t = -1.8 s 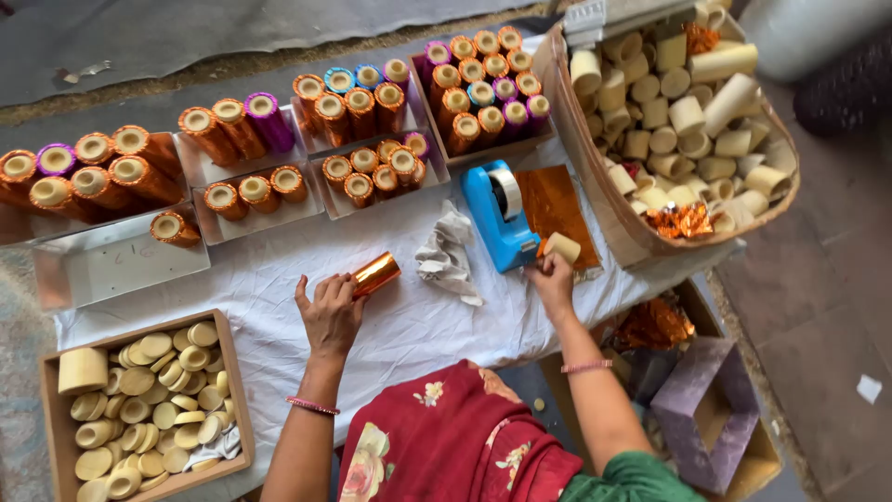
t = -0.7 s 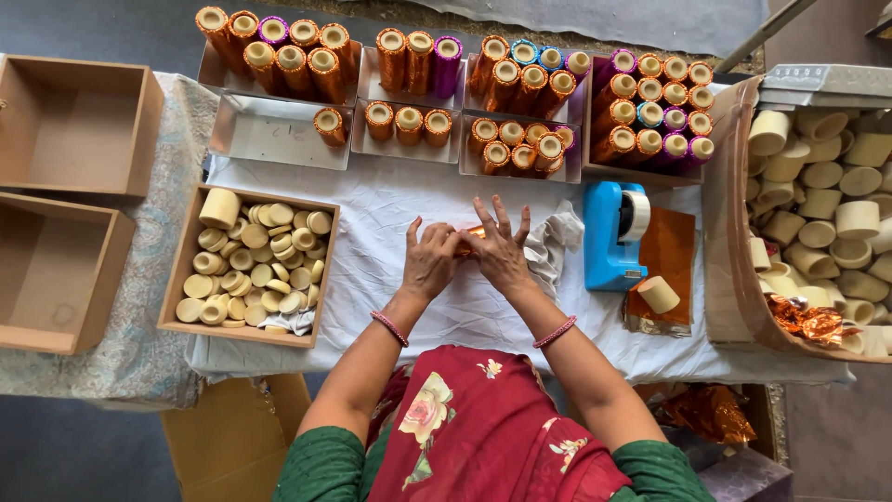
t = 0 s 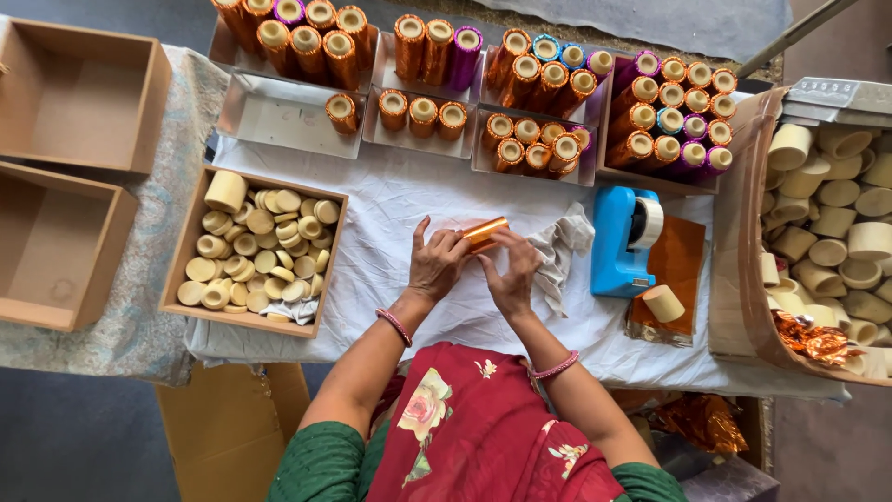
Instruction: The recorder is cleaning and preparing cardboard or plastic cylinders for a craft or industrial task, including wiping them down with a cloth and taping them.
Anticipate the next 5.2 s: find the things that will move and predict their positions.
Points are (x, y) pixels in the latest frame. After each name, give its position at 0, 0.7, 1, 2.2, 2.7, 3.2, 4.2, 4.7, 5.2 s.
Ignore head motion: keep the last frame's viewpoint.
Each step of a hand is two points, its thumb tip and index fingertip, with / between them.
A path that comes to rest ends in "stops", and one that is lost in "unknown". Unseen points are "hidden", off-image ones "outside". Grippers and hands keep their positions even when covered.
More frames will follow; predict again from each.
cylinder wrapped in orange foil: (481, 234) (483, 232) (483, 233) (482, 237) (482, 239) (481, 237) (468, 250) (487, 247) (488, 237)
left hand: (473, 252)/(466, 241) (468, 251)/(468, 234) (469, 253)/(469, 229) (465, 247)/(471, 236) (465, 246)/(467, 239) (465, 249)/(467, 236) (480, 261)/(455, 214) (485, 261)/(480, 210) (488, 249)/(465, 229)
right hand: (480, 257)/(494, 236) (488, 235)/(503, 233) (484, 237)/(505, 232) (479, 240)/(501, 236) (477, 253)/(504, 254) (484, 250)/(506, 240) (487, 277)/(487, 250) (512, 256)/(523, 235) (491, 259)/(504, 249)

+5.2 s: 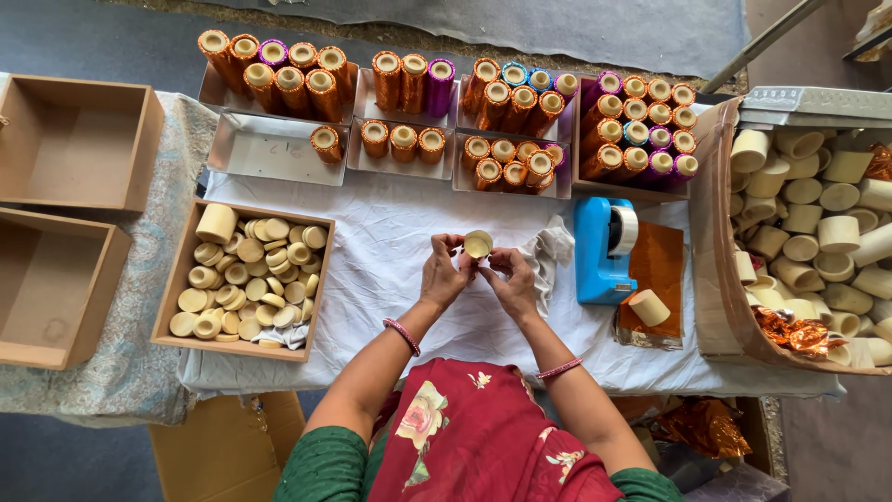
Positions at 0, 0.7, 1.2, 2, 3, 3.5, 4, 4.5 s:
cylinder wrapped in orange foil: (477, 247) (476, 248) (476, 250) (476, 262) stops
left hand: (477, 258)/(453, 240) (470, 265)/(467, 246) (476, 269)/(474, 255) (479, 263)/(471, 239) (473, 266)/(476, 243) stops

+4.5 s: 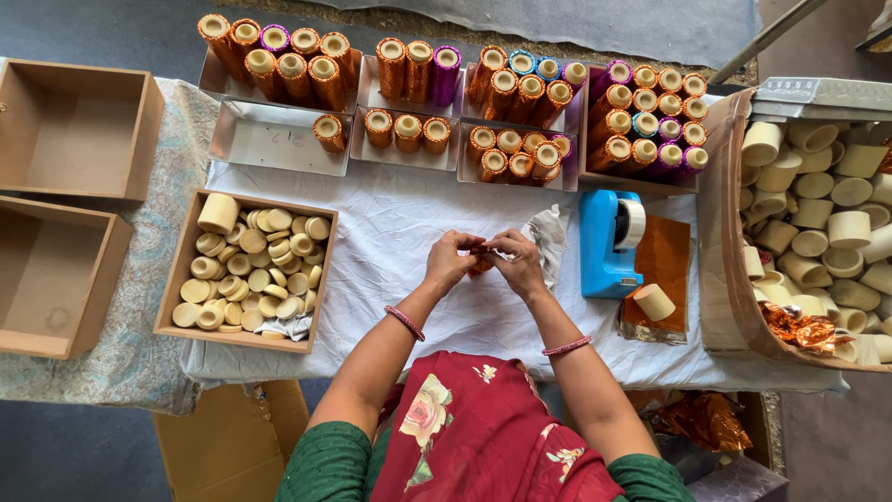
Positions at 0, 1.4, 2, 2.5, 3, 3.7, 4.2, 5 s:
left hand: (477, 257)/(483, 241) (477, 253)/(481, 244) (475, 253)/(477, 250) (469, 253)/(474, 248) (483, 266)/(486, 250) (481, 266)/(486, 255) stops
right hand: (484, 254)/(483, 244) (488, 258)/(486, 252) (488, 269)/(486, 245) (490, 265)/(486, 256) (492, 264)/(489, 257) (504, 240)/(514, 227) (557, 249)/(573, 235) (632, 273)/(633, 276)

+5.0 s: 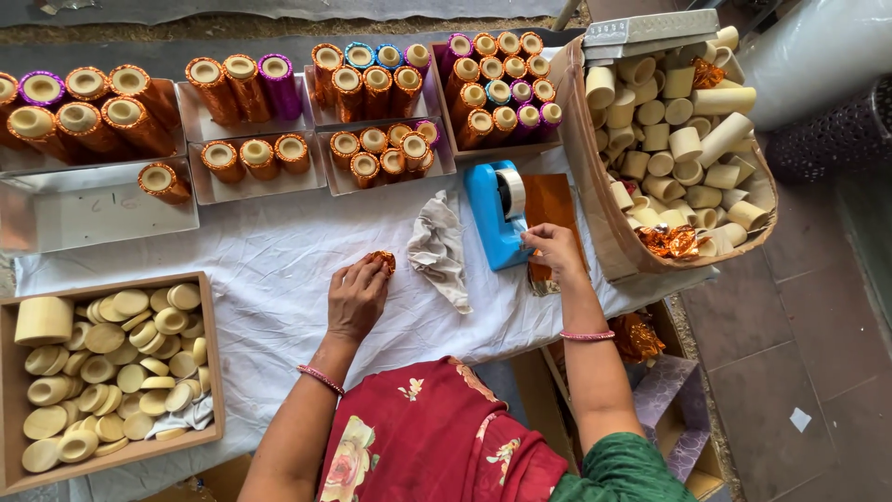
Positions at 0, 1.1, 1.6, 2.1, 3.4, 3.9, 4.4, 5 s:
left hand: (383, 279)/(384, 265) (383, 278)/(383, 265) (383, 276)/(382, 264) (381, 270)/(380, 260) (382, 270)/(371, 237) stops
right hand: (523, 233)/(525, 235) (528, 253)/(541, 242) (525, 255)/(537, 253) (431, 272)/(442, 256) (385, 259)/(399, 236) (381, 258)/(399, 232) (384, 261)/(414, 242) (383, 263)/(410, 244)

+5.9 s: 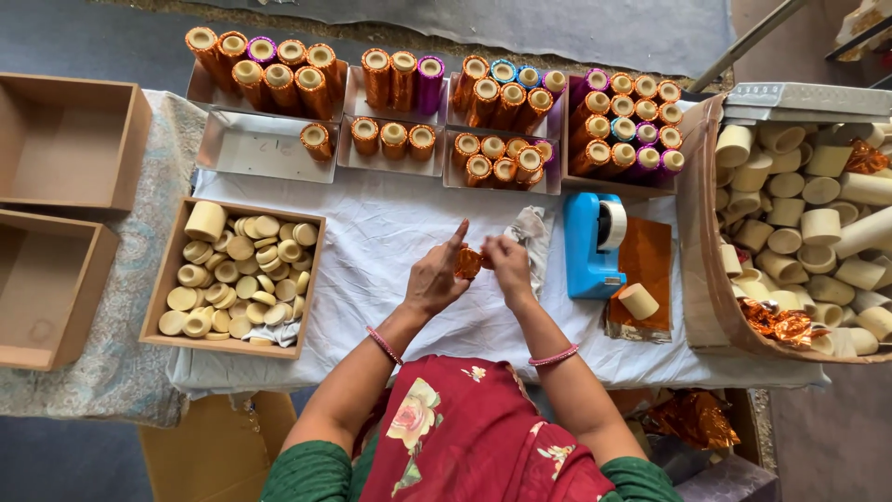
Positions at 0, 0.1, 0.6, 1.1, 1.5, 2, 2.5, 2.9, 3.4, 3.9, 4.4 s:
cylinder wrapped in orange foil: (466, 262) (462, 259) (455, 255) stops
left hand: (467, 280)/(464, 220) (471, 275)/(449, 216) (456, 269)/(452, 240) (454, 278)/(448, 249) stops
right hand: (490, 236)/(482, 247) (508, 233)/(497, 238) (458, 273)/(465, 263) (447, 290)/(454, 264) (461, 261)/(479, 228) (466, 243)/(466, 223) (456, 260)/(466, 252) (456, 292)/(456, 273) (455, 278)/(454, 263) (462, 279)/(461, 267) (458, 279)/(462, 267)

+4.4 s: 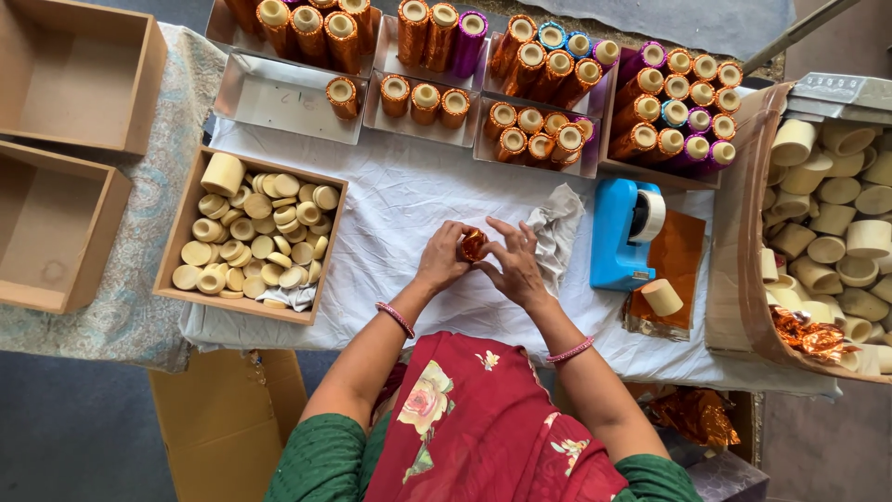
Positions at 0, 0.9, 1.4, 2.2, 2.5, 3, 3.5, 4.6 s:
left hand: (478, 263)/(469, 231) (477, 266)/(478, 234) (478, 266)/(477, 233) (473, 261)/(484, 229) (477, 264)/(477, 227) (478, 263)/(478, 253) stops
right hand: (477, 267)/(483, 255) (489, 268)/(487, 256) (475, 266)/(478, 255) (480, 269)/(485, 255) (481, 267)/(486, 253) (482, 248)/(492, 234) (491, 243)/(499, 237) (494, 255)/(477, 242)

